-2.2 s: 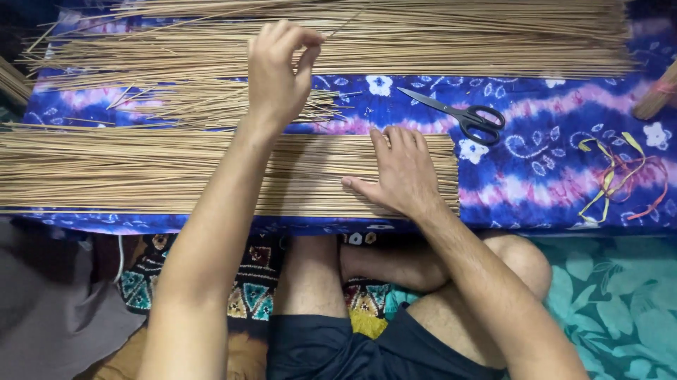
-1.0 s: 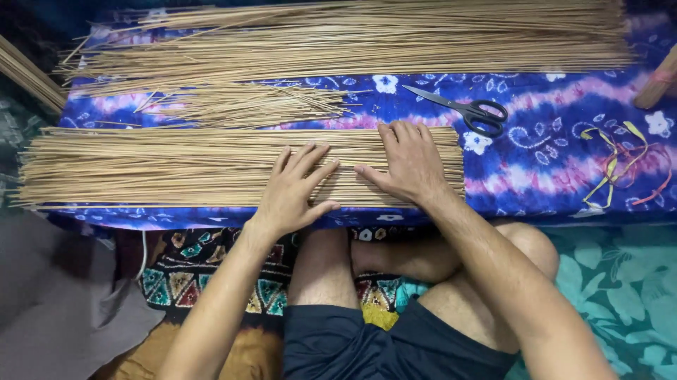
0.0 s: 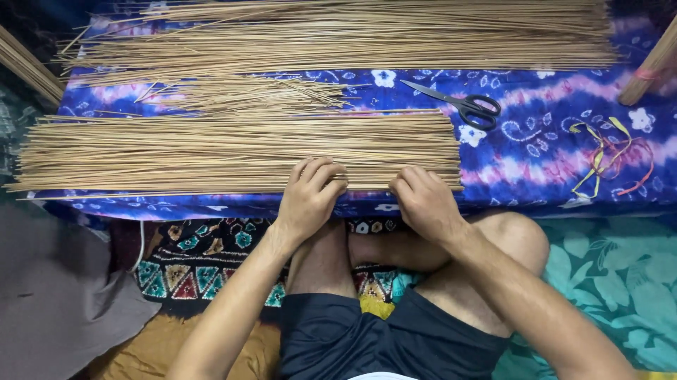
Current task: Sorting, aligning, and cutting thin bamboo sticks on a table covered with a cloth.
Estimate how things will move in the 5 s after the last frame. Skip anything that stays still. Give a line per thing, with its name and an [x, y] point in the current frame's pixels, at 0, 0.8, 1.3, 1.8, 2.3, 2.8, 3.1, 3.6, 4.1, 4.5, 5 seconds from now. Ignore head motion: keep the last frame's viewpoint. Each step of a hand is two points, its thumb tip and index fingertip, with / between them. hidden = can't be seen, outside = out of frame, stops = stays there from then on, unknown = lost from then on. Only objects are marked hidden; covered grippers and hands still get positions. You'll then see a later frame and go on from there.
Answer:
long thin bamboo stick: [224, 194] [224, 194] [224, 194] [224, 194] [234, 255] [220, 240] [223, 200] [235, 190] hidden hidden hidden
long thin bamboo stick: hidden [233, 147] [236, 141] [243, 152] [250, 178] [250, 178] [250, 178] [249, 175] hidden hidden hidden
left hand: [348, 185]/[343, 183] [342, 159]/[350, 161] [349, 156]/[361, 156] [345, 156]/[357, 156] [345, 226]/[349, 210] [336, 240]/[339, 234] [318, 192]/[327, 193] [330, 166]/[338, 168] [340, 167]/[347, 168] stops
right hand: [392, 185]/[396, 185] [419, 175]/[414, 172] [421, 172]/[412, 169] [422, 169]/[413, 164] [396, 217]/[392, 211] [391, 230]/[389, 229] [416, 192]/[411, 183] [500, 159]/[499, 139] [467, 167]/[479, 135] [437, 172]/[434, 157] [434, 173]/[437, 169]

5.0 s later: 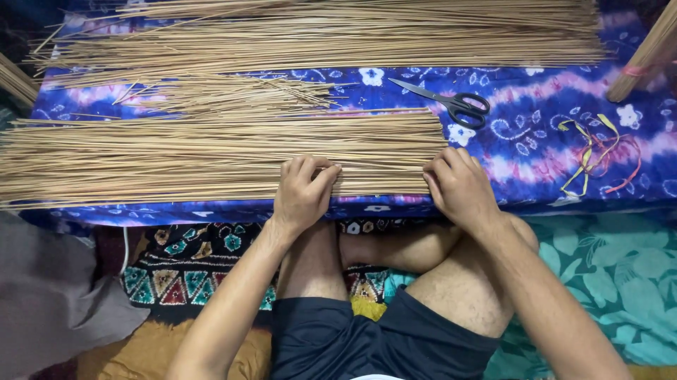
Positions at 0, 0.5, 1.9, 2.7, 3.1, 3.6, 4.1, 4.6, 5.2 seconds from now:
left hand: [335, 173]/[339, 169] [336, 169]/[339, 167] [335, 160]/[340, 166] [354, 164]/[356, 160] [354, 160]/[356, 158] [355, 162]/[357, 160] [356, 163]/[359, 159] [355, 154]/[359, 149] [355, 149]/[358, 146]
right hand: [427, 175]/[430, 171] [430, 172]/[430, 171] [430, 164]/[431, 157] [437, 174]/[437, 159] [439, 178]/[440, 172] [436, 173]/[437, 169] [438, 171]/[438, 166] [440, 162]/[435, 155] [438, 166]/[434, 156]

